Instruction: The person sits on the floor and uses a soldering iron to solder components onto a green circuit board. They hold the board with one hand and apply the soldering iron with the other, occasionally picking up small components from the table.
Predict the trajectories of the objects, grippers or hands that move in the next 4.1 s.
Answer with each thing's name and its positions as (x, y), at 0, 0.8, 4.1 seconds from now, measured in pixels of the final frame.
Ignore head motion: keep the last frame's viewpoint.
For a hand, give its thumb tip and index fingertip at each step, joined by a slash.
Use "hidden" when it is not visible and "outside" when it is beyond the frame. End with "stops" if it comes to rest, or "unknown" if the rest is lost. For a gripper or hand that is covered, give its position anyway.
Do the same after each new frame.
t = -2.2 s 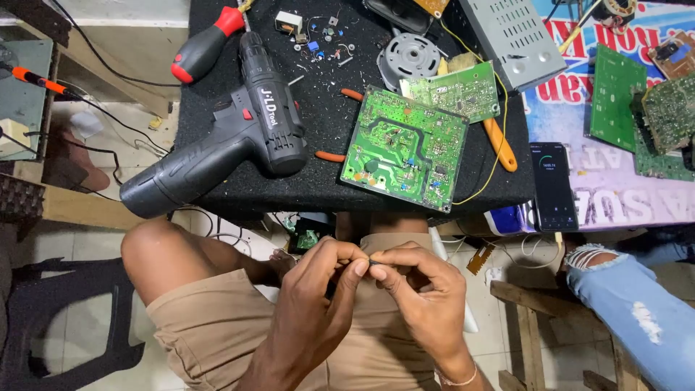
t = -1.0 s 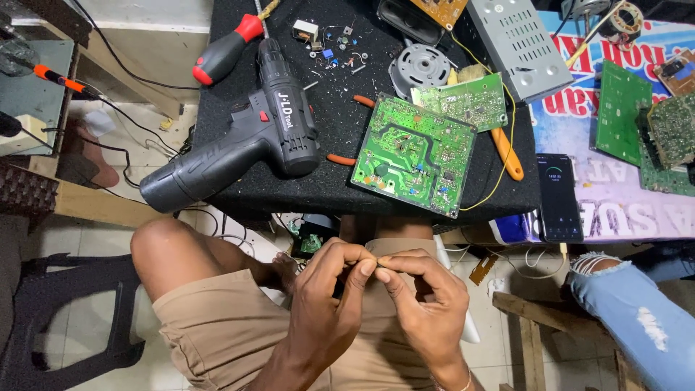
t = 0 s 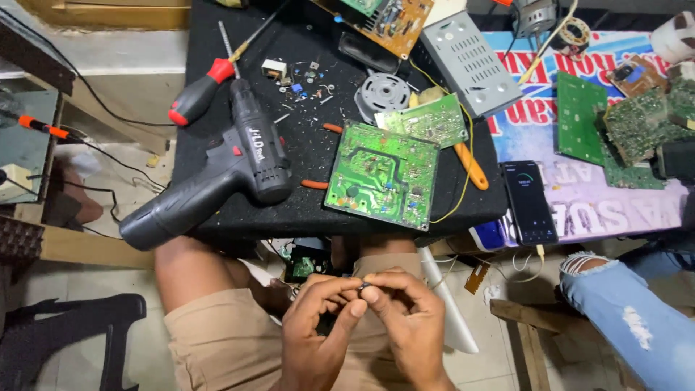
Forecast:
orange-handled soldering iron: (502, 2) (502, 2) outside
left hand: (360, 301)/(359, 282) (356, 282)/(360, 278) (317, 304)/(315, 293)
right hand: (364, 292)/(366, 282) (369, 291)/(371, 285) outside

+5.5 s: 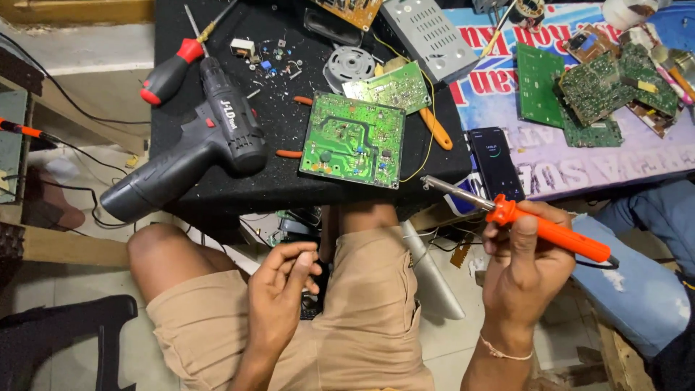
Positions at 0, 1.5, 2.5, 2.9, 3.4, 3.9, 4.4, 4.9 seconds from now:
orange-handled soldering iron: (523, 220) (475, 173) (453, 167) (466, 166) (464, 159) (453, 150) (446, 146) (405, 114)
small black electronic component: hidden (318, 186) (286, 200) (294, 188) hidden hidden hidden hidden
left hand: (307, 255)/(315, 248) (322, 189)/(316, 176) (310, 171)/(308, 155) (312, 157)/(315, 140) (312, 144)/(312, 131) (308, 149)/(311, 134) (288, 156)/(284, 146) (289, 159)/(283, 148)
right hand: (525, 217)/(522, 211) (468, 169)/(481, 169) (443, 167)/(462, 161) (455, 167)/(477, 159) (454, 163)/(478, 154) (457, 150)/(469, 147) (452, 144)/(465, 143) (408, 107)/(421, 106)

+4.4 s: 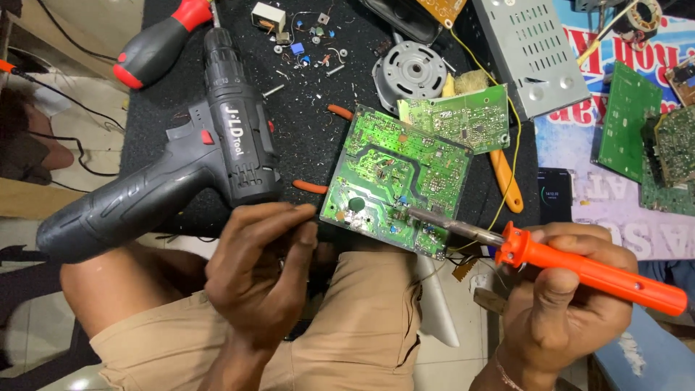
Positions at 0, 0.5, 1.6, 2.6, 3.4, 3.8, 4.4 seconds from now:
orange-handled soldering iron: (541, 256) (499, 208) (452, 188) (461, 188) (442, 196) (435, 196) (435, 203)
right hand: (563, 275)/(566, 250) (513, 209)/(525, 197) (452, 182)/(471, 171) (462, 179)/(490, 174) (436, 185)/(466, 176) (428, 187)/(458, 182) (417, 189)/(448, 188)

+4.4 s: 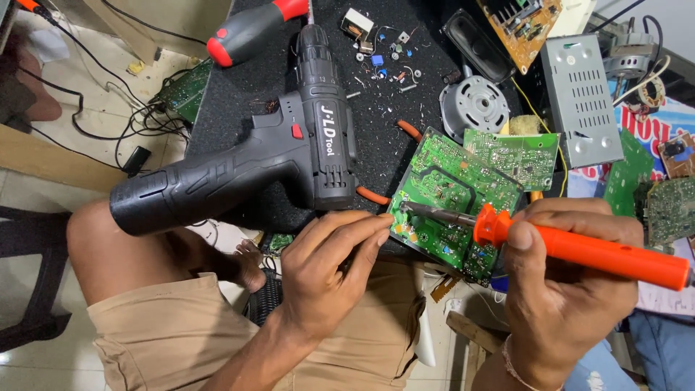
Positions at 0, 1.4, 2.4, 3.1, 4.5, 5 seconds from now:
orange-handled soldering iron: (532, 236) (540, 222) (538, 228) (540, 227) (600, 260) (603, 256)
left hand: (381, 228)/(387, 219) (384, 229)/(390, 220) (384, 230)/(391, 220) (385, 230)/(392, 221) (432, 213)/(433, 206) (439, 206)/(438, 195)
right hand: (521, 221)/(543, 224) (547, 202)/(560, 214) (549, 210)/(561, 221) (549, 211)/(563, 222) (636, 259)/(608, 259) (641, 258)/(611, 258)

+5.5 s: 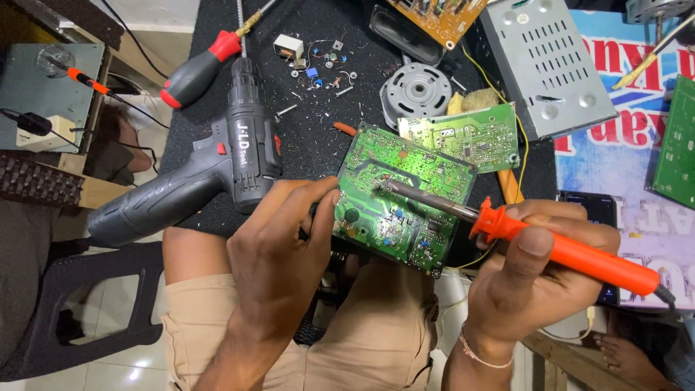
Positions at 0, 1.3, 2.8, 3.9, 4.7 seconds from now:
orange-handled soldering iron: (518, 231) (443, 213) (415, 212) stops
left hand: (331, 191)/(335, 179) (304, 211)/(310, 204) (278, 227)/(294, 213) (282, 224)/(295, 210) (288, 221)/(297, 209)
right hand: (539, 230)/(542, 232) (436, 198)/(463, 208) (408, 195)/(431, 204) (408, 192)/(433, 200) (412, 190)/(435, 199)

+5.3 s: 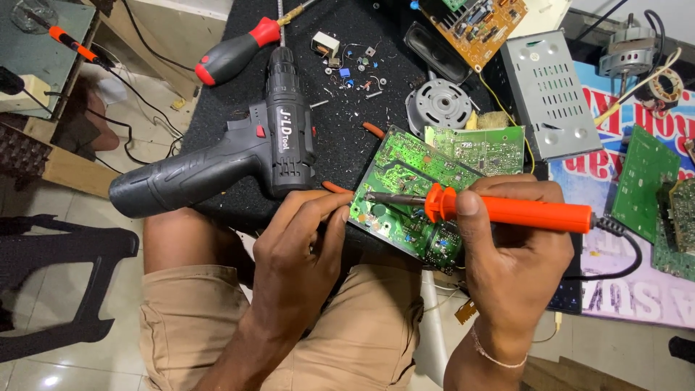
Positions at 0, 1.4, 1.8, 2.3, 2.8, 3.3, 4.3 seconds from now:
orange-handled soldering iron: (471, 206) (475, 199) (477, 196) (474, 198) (479, 193) (484, 196) (486, 197)
left hand: (341, 206)/(350, 197) (353, 201)/(359, 188) (353, 200)/(360, 189) (352, 201)/(360, 190) (354, 196)/(366, 182) (355, 195)/(369, 182) (360, 192)/(369, 184)
right hand: (468, 189)/(486, 199) (473, 182)/(489, 192) (473, 181)/(488, 190) (471, 183)/(485, 191) (478, 178)/(489, 185) (485, 180)/(496, 188) (486, 182)/(496, 189)

